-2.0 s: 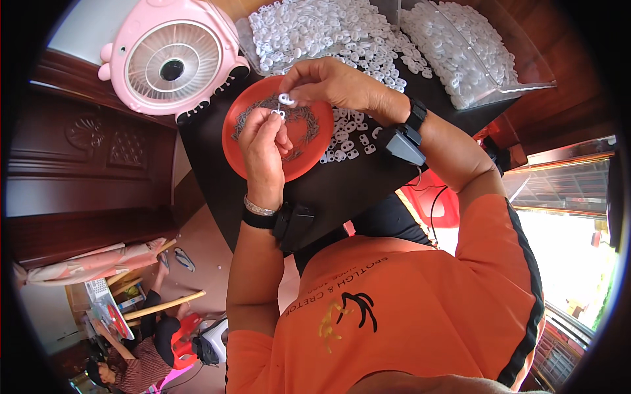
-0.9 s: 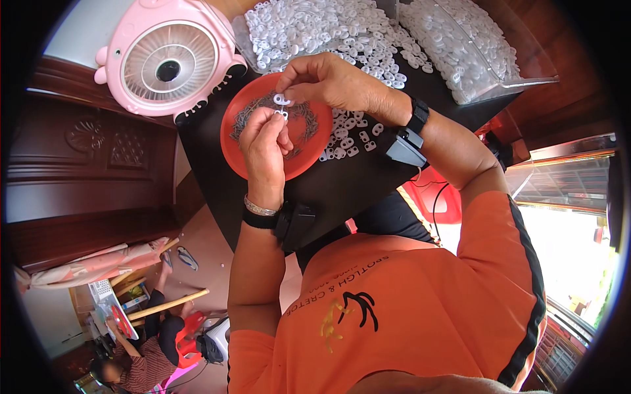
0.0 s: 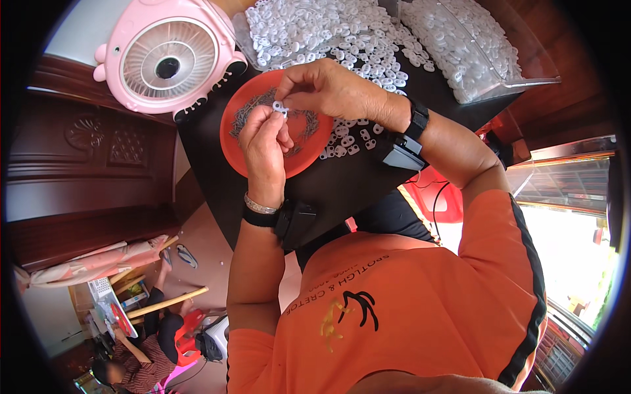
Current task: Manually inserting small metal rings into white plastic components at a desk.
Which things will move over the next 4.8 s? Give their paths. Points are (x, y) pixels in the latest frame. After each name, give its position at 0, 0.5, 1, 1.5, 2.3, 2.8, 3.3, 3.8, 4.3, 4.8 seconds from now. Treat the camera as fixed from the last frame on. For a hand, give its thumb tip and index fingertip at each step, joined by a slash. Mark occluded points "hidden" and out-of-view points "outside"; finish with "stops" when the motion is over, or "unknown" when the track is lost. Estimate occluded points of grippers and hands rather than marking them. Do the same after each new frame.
white plastic two-hole base piece: hidden hidden hidden hidden hidden (303, 71) (278, 109) (268, 110) stops
right hand: (289, 106)/(282, 101) (290, 127)/(279, 103) (287, 124)/(281, 108) (286, 111)/(281, 97) (335, 58)/(330, 54) (310, 74)/(305, 70) (287, 115)/(277, 106) (294, 114)/(288, 108) (293, 108)/(291, 101) (284, 100)/(279, 94)

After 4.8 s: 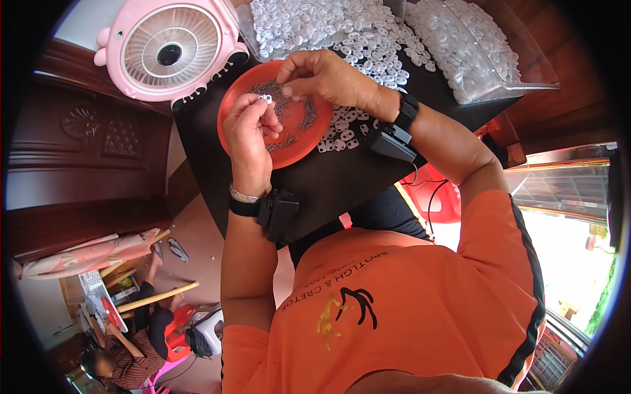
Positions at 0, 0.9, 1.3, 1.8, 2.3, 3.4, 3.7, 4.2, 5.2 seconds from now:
white plastic two-hole base piece: (266, 98) (275, 98) (280, 102) (284, 104) (281, 104) (283, 103) (281, 104) (282, 104) (270, 100)
left hand: (260, 100)/(269, 102) (267, 100)/(278, 102) (278, 103)/(283, 110) (283, 104)/(286, 113) (285, 105)/(289, 113) (278, 104)/(285, 109) (278, 103)/(284, 111) (282, 105)/(285, 113) (267, 102)/(277, 103)

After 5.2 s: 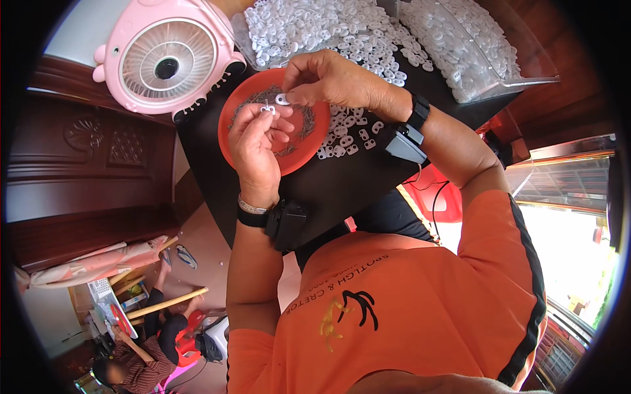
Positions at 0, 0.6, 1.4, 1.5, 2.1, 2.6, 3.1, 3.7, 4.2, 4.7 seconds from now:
white plastic two-hole base piece: (268, 109) (281, 113) stops
white plastic oval cover piece: (283, 99) (280, 97) (282, 101) (282, 100) (279, 107) stops
small metal pin: (267, 102) (281, 106) (283, 108) (283, 108) hidden hidden hidden hidden hidden hidden
left hand: (265, 111)/(275, 112) (280, 113)/(284, 121) (280, 115)/(284, 123) (280, 114)/(284, 123) (280, 114)/(284, 122) (272, 111)/(284, 113) (270, 110)/(284, 114) stops
right hand: (289, 100)/(286, 95) (287, 97)/(281, 93) (287, 98)/(281, 97) (287, 98)/(282, 97) (288, 109)/(281, 104) (291, 124)/(280, 103) (288, 125)/(277, 106) (283, 128)/(278, 112) (284, 124)/(273, 107) (285, 123)/(274, 107)

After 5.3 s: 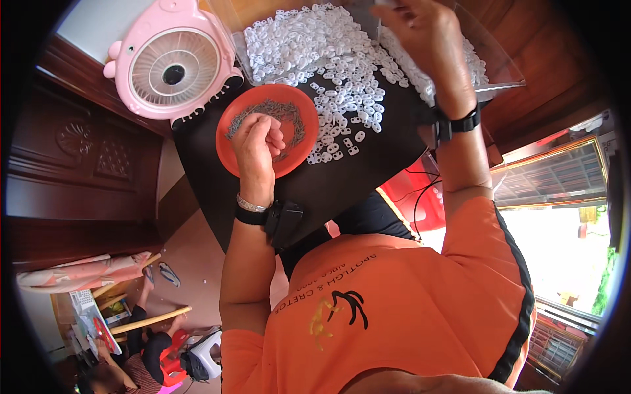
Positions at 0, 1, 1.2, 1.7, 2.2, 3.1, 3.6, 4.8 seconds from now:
orange-red plate of metal pins: (267, 131) (267, 131) (267, 131) (267, 131) (252, 139) (235, 159) (230, 164) (246, 149)
left hand: (265, 118)/(275, 125) (317, 138)/(313, 141) (315, 137)/(309, 143) (308, 135)/(300, 146) (236, 116)/(235, 120) (193, 181)/(192, 166) (188, 188)/(186, 173) (201, 170)/(201, 159)
right hand: (380, 11)/outside (370, 122)/(370, 109) (355, 111)/(353, 102) (328, 148)/(320, 137) (300, 94)/(291, 85) (273, 93)/(256, 97) (297, 133)/(286, 131) (305, 96)/(293, 93)

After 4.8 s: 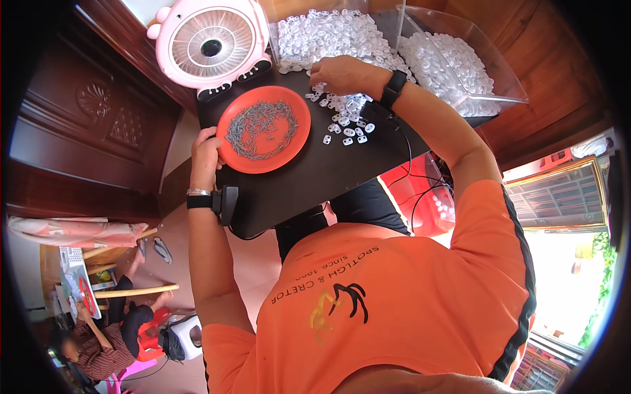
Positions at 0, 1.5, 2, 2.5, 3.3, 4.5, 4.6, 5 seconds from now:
white plastic two-hole base piece: hidden hidden hidden hidden (360, 136) (265, 113) (265, 113) (251, 113)
left hand: (219, 139)/(220, 131) (214, 141)/(215, 133) (214, 137)/(218, 130) (218, 130)/(221, 125) (270, 109)/(276, 105) (259, 112)/(266, 116) (262, 112)/(268, 118) (247, 113)/(254, 120)
right hand: (325, 89)/(315, 84) (327, 102)/(315, 96) (337, 127)/(328, 124) (361, 117)/(355, 111) (364, 139)/(364, 131) (273, 117)/(266, 108) (274, 117)/(269, 109) (289, 122)/(284, 117)

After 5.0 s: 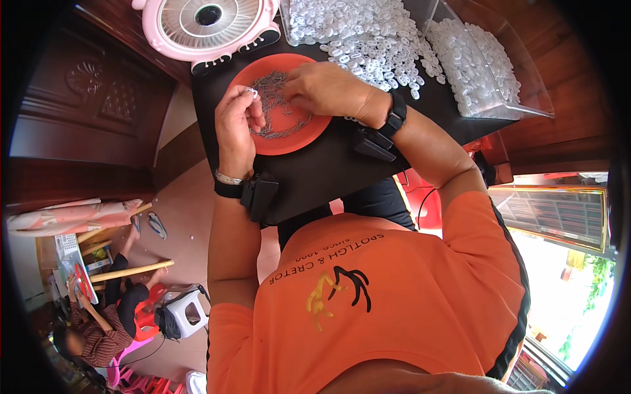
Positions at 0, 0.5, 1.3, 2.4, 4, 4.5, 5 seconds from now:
white plastic two-hole base piece: (252, 93) (263, 94) (280, 98) (261, 92) (276, 100) (280, 102) (281, 102)
right hand: (296, 102)/(290, 96) (287, 92)/(284, 84) (278, 85)/(289, 94) (283, 92)/(286, 92) (287, 93)/(288, 96) (288, 94)/(290, 97) unknown

